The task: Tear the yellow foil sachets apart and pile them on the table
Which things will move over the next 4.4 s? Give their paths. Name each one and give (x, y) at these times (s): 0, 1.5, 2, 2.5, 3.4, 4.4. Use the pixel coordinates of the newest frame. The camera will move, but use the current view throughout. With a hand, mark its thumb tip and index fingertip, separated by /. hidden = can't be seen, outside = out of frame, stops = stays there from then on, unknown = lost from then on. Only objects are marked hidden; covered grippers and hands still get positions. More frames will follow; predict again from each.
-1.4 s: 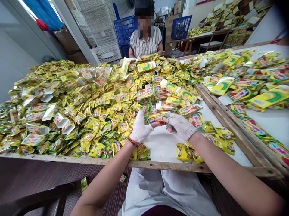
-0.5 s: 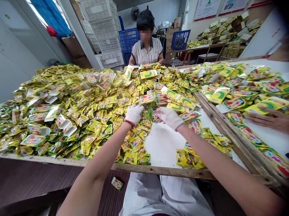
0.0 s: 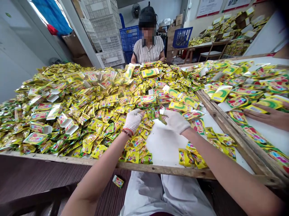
yellow-green printed carton: (148, 99) (154, 93) (151, 129) (158, 125) (159, 124) (159, 123)
bunch of yellow foil sachets: (162, 118) (178, 107) (164, 125) (167, 122) (168, 119) hidden
left hand: (145, 113)/(144, 113) (153, 99)/(152, 96) (155, 121)/(158, 125) (158, 132)/(157, 120) (161, 130)/(156, 121) (156, 130)/(156, 120)
right hand: (162, 117)/(163, 119) (177, 107)/(177, 107) (165, 127)/(163, 125) (166, 116)/(167, 116) (170, 111)/(172, 112) (166, 124)/(165, 126)

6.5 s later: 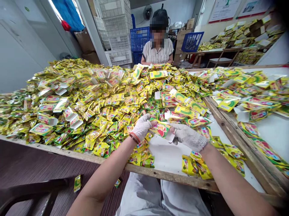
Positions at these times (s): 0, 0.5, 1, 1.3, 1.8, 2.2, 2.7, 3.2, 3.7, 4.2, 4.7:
yellow-green printed carton: (161, 129) (198, 111) (207, 135) stops
yellow-green printed carton: hidden hidden hidden hidden hidden hidden hidden (170, 134) (167, 122) (168, 124) (169, 124)
yellow carton with green swirl: (184, 112) (184, 112) (184, 112) (184, 112) (184, 112) (184, 112) (187, 111) (169, 114) stops
bunch of yellow foil sachets: hidden hidden (155, 125) (165, 120) (164, 120) (164, 129) (190, 116) (185, 116) (183, 121) (179, 122) hidden
left hand: (161, 123)/(156, 120) (137, 120)/(137, 122) (152, 117)/(150, 117) (153, 117)/(154, 115) (156, 116)/(154, 118) (166, 123)/(161, 123) (164, 118)/(160, 118) (175, 143)/(170, 129) (166, 128)/(165, 118) (167, 130)/(167, 119) (168, 129)/(167, 115)

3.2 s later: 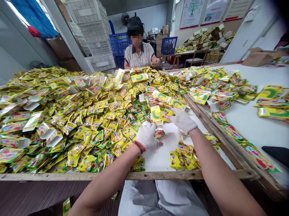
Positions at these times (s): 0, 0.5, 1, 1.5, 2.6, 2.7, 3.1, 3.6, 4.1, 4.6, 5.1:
yellow-green printed carton: (157, 133) (152, 122) (154, 124) (154, 124) (161, 117) (162, 115) (162, 115) hidden hidden hidden hidden
yellow carton with green swirl: (156, 114) (156, 114) (156, 114) (156, 114) (156, 114) (156, 114) (156, 114) (156, 114) (155, 115) (155, 129) (148, 126)
bunch of yellow foil sachets: (168, 114) (166, 119) (163, 121) hidden hidden hidden hidden hidden hidden hidden hidden
bunch of yellow foil sachets: hidden hidden hidden hidden (145, 142) (145, 142) (149, 133) (151, 123) (169, 111) (160, 120) (160, 123)
left hand: (162, 141)/(157, 128) (152, 129)/(149, 119) (153, 130)/(151, 120) (154, 130)/(150, 116) (136, 125)/(137, 125) (137, 128)/(138, 127) (140, 121)/(137, 122) (150, 122)/(143, 122) (151, 118)/(159, 114) (158, 132)/(153, 116) (148, 132)/(145, 121)
right hand: (167, 115)/(167, 111) (164, 119)/(163, 116) (162, 121)/(164, 122) (156, 125)/(161, 127) (163, 115)/(161, 117) (149, 134)/(151, 132) (149, 135)/(152, 131) (151, 122)/(154, 120) (169, 107)/(168, 104) (158, 120)/(158, 119) (158, 121)/(157, 119)

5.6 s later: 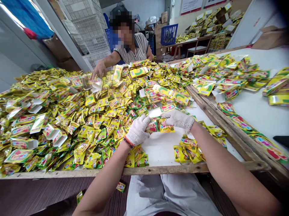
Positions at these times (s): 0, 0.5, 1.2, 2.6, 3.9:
yellow carton with green swirl: (153, 126) (154, 124) (154, 123) (197, 70) hidden
bunch of yellow foil sachets: (166, 125) (160, 116) hidden hidden hidden
left hand: (150, 132)/(151, 121) (155, 131)/(152, 121) (150, 130)/(150, 119) (142, 116)/(139, 113) (155, 122)/(152, 121)
right hand: (162, 124)/(163, 123) (158, 115)/(158, 113) (155, 125)/(154, 126) (187, 91)/(180, 97) (155, 123)/(154, 118)

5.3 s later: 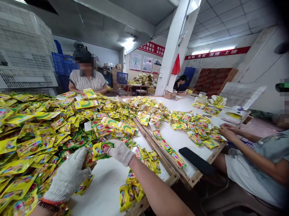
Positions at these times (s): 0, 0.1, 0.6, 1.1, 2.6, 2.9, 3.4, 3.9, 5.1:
yellow-green printed carton: (87, 157) (89, 156) (97, 158) (98, 159) (117, 124) hidden hidden hidden hidden
bunch of green and yellow sachets: (102, 150) (107, 143) (110, 154) (107, 152) hidden hidden hidden hidden hidden
bunch of green and yellow sachets: hidden hidden hidden hidden hidden hidden (117, 146) (109, 147) (126, 134)
left hand: (88, 163)/(89, 155) (87, 162)/(87, 157) (98, 166)/(96, 156) (99, 166)/(96, 155) (88, 152)/(85, 150) (87, 182)/(82, 177) (100, 163)/(99, 156) (106, 152)/(103, 150) (104, 157)/(101, 156)
right hand: (104, 148)/(103, 144) (105, 147)/(104, 142) (108, 155)/(105, 154) (106, 151)/(105, 149) (122, 133)/(123, 134) (125, 135)/(125, 136) (119, 147)/(122, 146) unknown

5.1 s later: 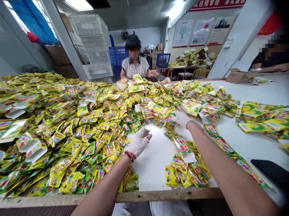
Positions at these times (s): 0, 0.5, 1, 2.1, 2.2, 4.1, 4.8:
bunch of green and yellow sachets: (171, 120) (152, 130) (160, 125) (152, 131) (152, 131) hidden hidden
left hand: (153, 135)/(149, 133) (143, 128)/(151, 126) (149, 140)/(140, 132) (151, 142)/(143, 131) (151, 143)/(144, 131) (129, 127)/(127, 125) (130, 142)/(130, 141)
right hand: (170, 117)/(169, 116) (149, 131)/(145, 133) (160, 121)/(160, 122) (153, 133)/(158, 137) (151, 135)/(158, 138) unknown

